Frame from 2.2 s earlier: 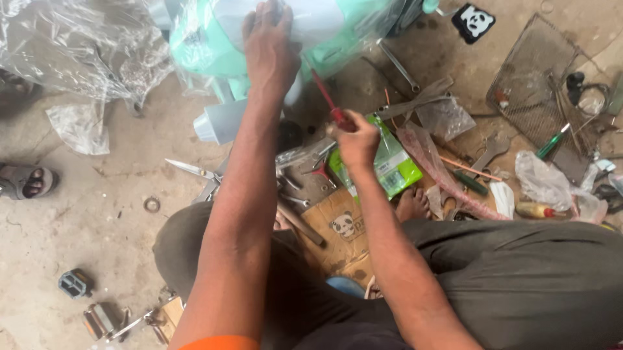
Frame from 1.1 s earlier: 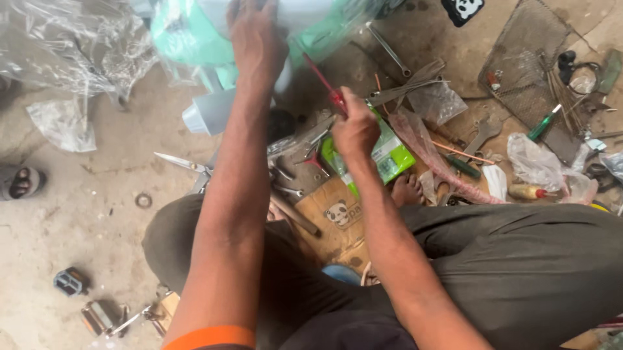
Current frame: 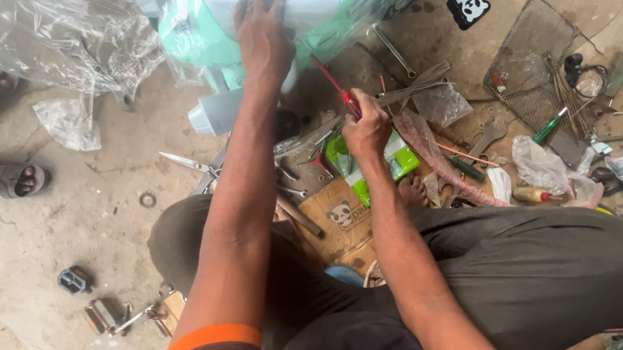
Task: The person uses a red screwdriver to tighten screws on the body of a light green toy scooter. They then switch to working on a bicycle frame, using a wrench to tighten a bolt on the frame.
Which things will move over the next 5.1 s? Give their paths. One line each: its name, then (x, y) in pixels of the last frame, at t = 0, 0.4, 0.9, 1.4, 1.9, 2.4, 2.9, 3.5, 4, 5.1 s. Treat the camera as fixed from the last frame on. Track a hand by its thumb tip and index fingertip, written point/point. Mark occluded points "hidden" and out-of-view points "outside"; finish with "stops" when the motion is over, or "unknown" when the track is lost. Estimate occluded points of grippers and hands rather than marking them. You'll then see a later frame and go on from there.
red screwdriver: (339, 89) (332, 89) (334, 98) (327, 97) (335, 91) (332, 102) (326, 108) (325, 117) (331, 132) (316, 122)
light green toy scooter: (292, 19) (293, 15) (292, 22) (294, 20) outside outside stops
left hand: (287, 28)/(283, 0) (284, 29)/(278, 4) (288, 28)/(284, 11) (287, 25)/(284, 4) (289, 30)/outside (289, 34)/outside (288, 32)/(285, 4) (285, 84)/(281, 71) (285, 77)/(284, 70) (297, 86)/(294, 79)
right hand: (352, 109)/(357, 86) (345, 114)/(352, 91) (357, 104)/(336, 105) (338, 123)/(333, 106) (351, 115)/(355, 89) (347, 105)/(334, 104) (332, 109)/(324, 98) (303, 76)/(298, 81) (300, 60)/(297, 54) (309, 50)/(310, 44)

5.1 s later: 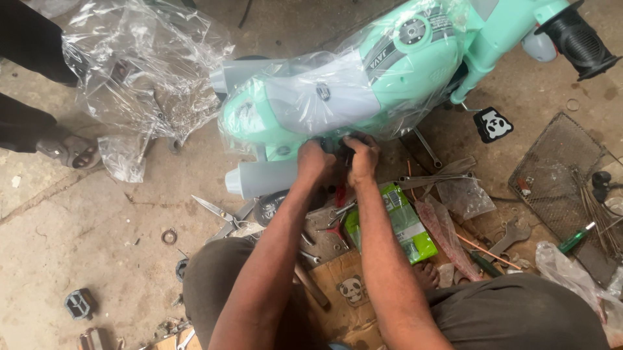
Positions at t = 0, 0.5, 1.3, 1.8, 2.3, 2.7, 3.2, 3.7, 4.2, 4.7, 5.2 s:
small silver wrench: hidden (350, 149) (351, 142) (343, 140) (355, 137) (355, 137) (352, 145) (355, 136) (350, 135) (355, 141) (362, 141)
right hand: (345, 131)/(347, 125) (356, 146)/(357, 141) (355, 139)/(360, 134) (345, 136)/(351, 130) (348, 136)/(347, 132) (353, 135)/(353, 130) (348, 143)/(352, 133) (351, 139)/(352, 128) (344, 138)/(344, 128) (359, 140)/(359, 130) (368, 141)/(369, 135)

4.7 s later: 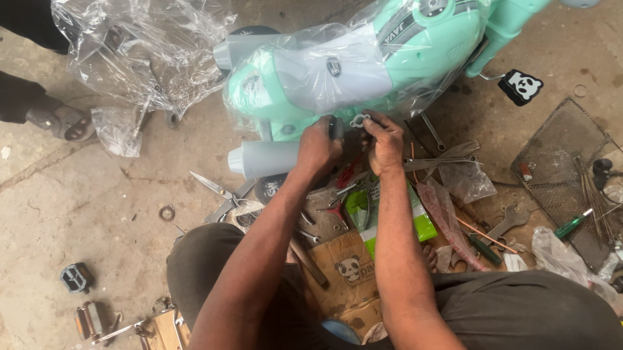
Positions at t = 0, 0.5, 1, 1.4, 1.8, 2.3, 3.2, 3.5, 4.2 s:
small silver wrench: (359, 121) (367, 121) (369, 130) (363, 134) (356, 121) (360, 122) hidden hidden hidden
left hand: (338, 138)/(333, 120) (336, 137)/(333, 121) (337, 138)/(333, 121) (343, 140)/(334, 120) (339, 139)/(332, 116) (338, 139)/(333, 112) (340, 136)/(330, 119) (339, 133)/(329, 124) (349, 123)/(343, 122)
right hand: (364, 119)/(364, 109) (372, 120)/(374, 115) (371, 124)/(376, 116) (362, 125)/(366, 117) (361, 123)/(359, 117) (356, 120)/(358, 111) (344, 124)/(338, 114) (343, 120)/(338, 111) (361, 149)/(360, 133)

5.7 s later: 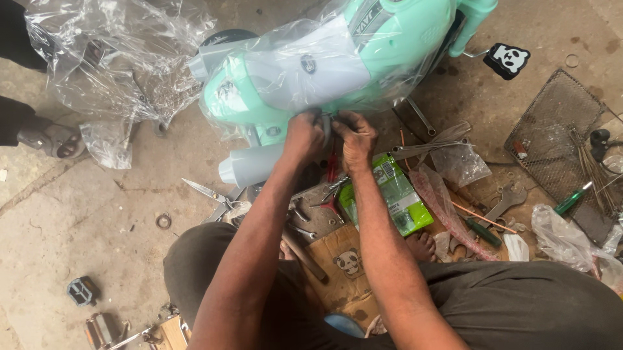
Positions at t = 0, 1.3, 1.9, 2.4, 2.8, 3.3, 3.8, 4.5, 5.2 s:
red screwdriver: (333, 160) (333, 160) (333, 160) (333, 160) (333, 160) (333, 161) (338, 174) (349, 170) (353, 160)
left hand: (319, 117)/(321, 120) (329, 126)/(325, 121) (332, 134)/(320, 120) (332, 129)/(324, 132) (323, 124)/(320, 110) (327, 112)/(323, 111) (326, 108)/(327, 109) (329, 107)/(327, 99) (326, 103)/(328, 100)
right hand: (329, 119)/(338, 106) (333, 109)/(332, 99) (332, 107)/(330, 100) (326, 117)/(326, 107) (325, 117)/(326, 105) (330, 142)/(341, 141) (324, 167)/(330, 167) (350, 195)/(358, 166) (362, 184)/(359, 156)

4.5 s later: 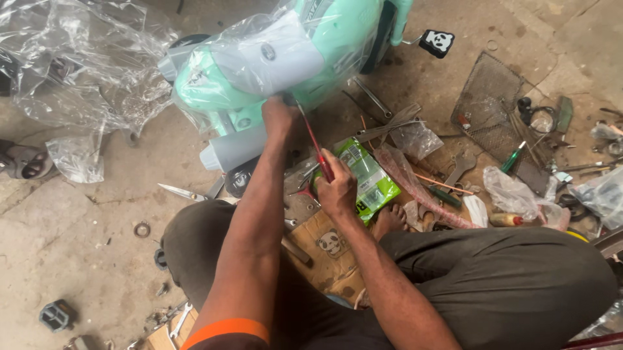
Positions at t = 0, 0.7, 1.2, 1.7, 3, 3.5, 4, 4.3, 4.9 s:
red screwdriver: (317, 148) (320, 138) (322, 139) (317, 140) (310, 110) (315, 87) (312, 63) (308, 55) (301, 60)
light green toy scooter: (300, 41) (300, 45) (302, 37) (303, 37) (299, 41) (296, 44) (290, 30) (288, 22) (286, 28)
left hand: (294, 100)/(291, 94) (291, 96)/(292, 93) (298, 101)/(292, 97) (297, 106)/(294, 97) (279, 114)/(280, 103) (278, 64)/(258, 41) unknown
right hand: (324, 178)/(327, 150) (333, 166)/(326, 139) (327, 151)/(318, 141) (320, 151)/(319, 151) (285, 92)/(281, 95) (284, 76)/(282, 83) (280, 55)/(279, 63) (277, 56)/(277, 64) (275, 68)/(276, 74)

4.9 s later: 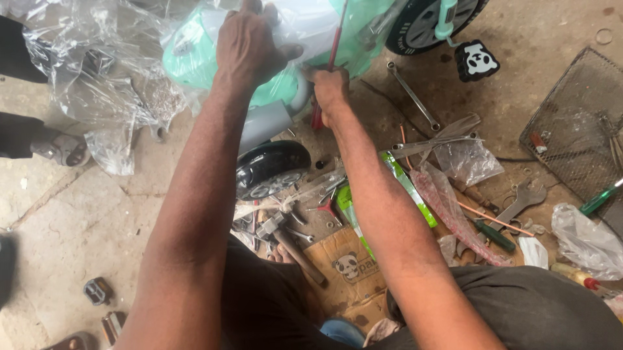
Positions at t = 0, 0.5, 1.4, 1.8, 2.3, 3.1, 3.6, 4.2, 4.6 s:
red screwdriver: (332, 60) (327, 66) (326, 90) (342, 188) (324, 156) (327, 140) (332, 137) (330, 135) (327, 136)
light green toy scooter: (311, 27) (314, 34) (315, 45) (315, 37) (311, 42) stops
left hand: (301, 51)/(271, 22) (290, 73)/(272, 17) (299, 86)/(266, 30) (291, 82)/(264, 30) (295, 79)/(267, 27) (298, 79)/(268, 25) (295, 72)/(271, 24) (285, 72)/(269, 24) (285, 75)/(268, 25)
right hand: (303, 67)/(304, 73) (305, 74)/(302, 71) (306, 88)/(305, 91) (331, 161)/(336, 158) (325, 186)/(339, 164) (330, 168)/(339, 144) (340, 164)/(345, 140) (338, 163)/(339, 139) (330, 165)/(334, 139)

